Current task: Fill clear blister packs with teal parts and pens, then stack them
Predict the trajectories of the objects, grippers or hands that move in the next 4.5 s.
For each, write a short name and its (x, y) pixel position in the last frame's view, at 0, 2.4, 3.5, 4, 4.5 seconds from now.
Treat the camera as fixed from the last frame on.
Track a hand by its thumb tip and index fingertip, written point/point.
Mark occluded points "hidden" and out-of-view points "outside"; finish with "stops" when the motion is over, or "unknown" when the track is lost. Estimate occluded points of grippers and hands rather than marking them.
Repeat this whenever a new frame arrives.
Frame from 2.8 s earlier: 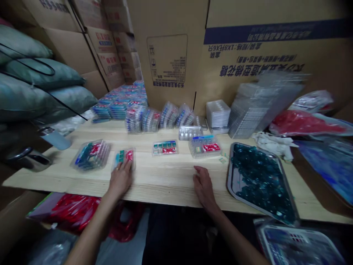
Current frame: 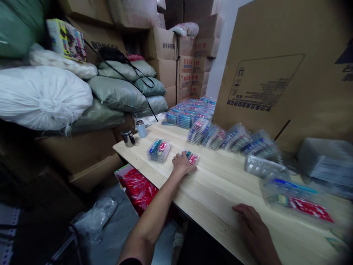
blister pack filled with teal and red parts: (190, 158) (159, 138) stops
stack of clear trays with pens and red parts: (298, 205) (298, 205) (204, 156) (200, 156) (200, 156)
stack of empty clear blister shells: (266, 168) (266, 168) (264, 162) (248, 188) (261, 207)
left hand: (196, 168)/(184, 154) (236, 148)/(224, 137) (213, 163)/(203, 146) (249, 192)/(240, 181) (257, 197)/(260, 195)
right hand: (240, 216)/(233, 210) (244, 212)/(239, 205) (285, 175)/(280, 161) (263, 202)/(264, 194) unknown

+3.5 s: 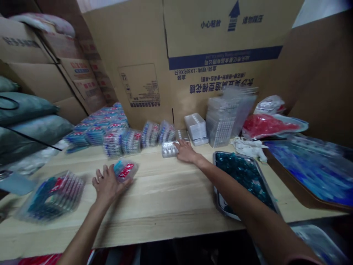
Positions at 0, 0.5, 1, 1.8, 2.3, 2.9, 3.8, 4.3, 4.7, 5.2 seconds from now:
stack of empty clear blister shells: (172, 149) (169, 175) (181, 183) (167, 181) (167, 181) (175, 162) stops
single clear blister shell: hidden hidden hidden hidden hidden (142, 201) (194, 196) stops
small teal plastic part: hidden hidden hidden hidden hidden hidden hidden hidden (201, 176) (182, 182)
left hand: (130, 177)/(115, 165) (163, 182)/(158, 176) (169, 182)/(171, 179) (160, 180)/(159, 179) (162, 181)/(161, 181) (129, 189)/(129, 190) (231, 208)/(234, 205) (231, 187)/(234, 184) (202, 176)/(204, 173) (182, 181)/(183, 179)
right hand: (178, 154)/(174, 145) (169, 185)/(171, 177) unknown

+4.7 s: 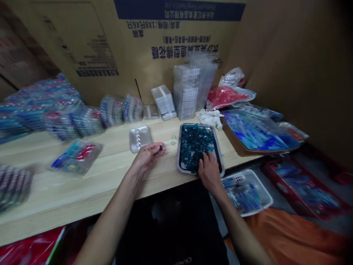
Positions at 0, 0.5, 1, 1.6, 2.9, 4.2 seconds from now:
small teal plastic part: (161, 148) (142, 155) (153, 169) (154, 177) (151, 179) hidden
left hand: (161, 147)/(164, 145) (141, 155)/(143, 153) (153, 164)/(155, 166) (157, 182)/(159, 172) (152, 179)/(154, 174) (155, 163)/(157, 158)
right hand: (202, 160)/(204, 152) (190, 160)/(191, 149) (158, 173)/(155, 168) (162, 178)/(158, 180) (156, 177)/(155, 177) (176, 158)/(176, 158)

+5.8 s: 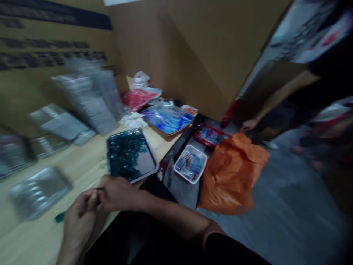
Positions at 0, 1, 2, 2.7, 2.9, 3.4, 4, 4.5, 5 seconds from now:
small teal plastic part: (100, 192) outside (33, 234) outside stops
small teal plastic part: hidden hidden hidden (111, 173) (104, 178) (93, 188) (84, 221) (75, 218) (66, 214)
right hand: (98, 198)/(103, 193) (111, 187)/(105, 184) (135, 174)/(131, 172) (117, 173)/(111, 170) (111, 176)/(111, 172) (100, 185)/(102, 183) (104, 205)/(97, 209) (139, 165)/(135, 167) (133, 172)/(130, 174)

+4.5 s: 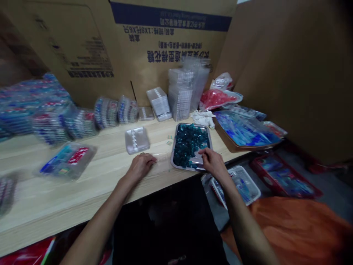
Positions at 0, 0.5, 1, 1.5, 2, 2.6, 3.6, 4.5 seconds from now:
small teal plastic part: (153, 168) (142, 165) stops
small teal plastic part: hidden (194, 156) (171, 158) (167, 162) (154, 161) hidden (148, 164) (148, 164)
small teal plastic part: hidden hidden hidden hidden hidden (197, 161) (173, 161) (164, 175)
left hand: (155, 162)/(158, 162) (174, 160)/(175, 158) (173, 158)/(169, 153) (168, 164)/(168, 159) (154, 156)/(157, 155) (161, 161)/(164, 158) (174, 160)/(173, 158) (168, 178)/(167, 169)
right hand: (203, 155)/(198, 154) (196, 158)/(192, 158) (175, 161)/(174, 160) (172, 163)/(169, 161) (186, 159)/(182, 155) (200, 163)/(196, 158) (175, 167)/(171, 160) (171, 174)/(167, 173)

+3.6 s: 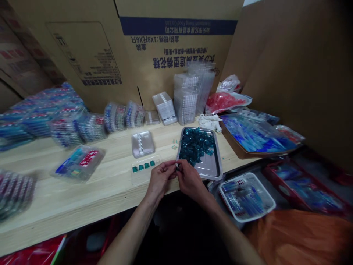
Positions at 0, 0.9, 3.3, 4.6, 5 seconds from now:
stack of clear trays with pens and red parts: (80, 163) (80, 163) (76, 172) (87, 186) (77, 189)
small teal plastic part: (177, 166) (168, 180) (151, 173) stops
left hand: (178, 166)/(177, 163) (172, 184)/(172, 175) (56, 159)/(62, 166) unknown
right hand: (180, 172)/(176, 166) (175, 179)/(171, 179) (189, 156)/(187, 155) (105, 173)/(104, 165) (99, 166)/(97, 157)

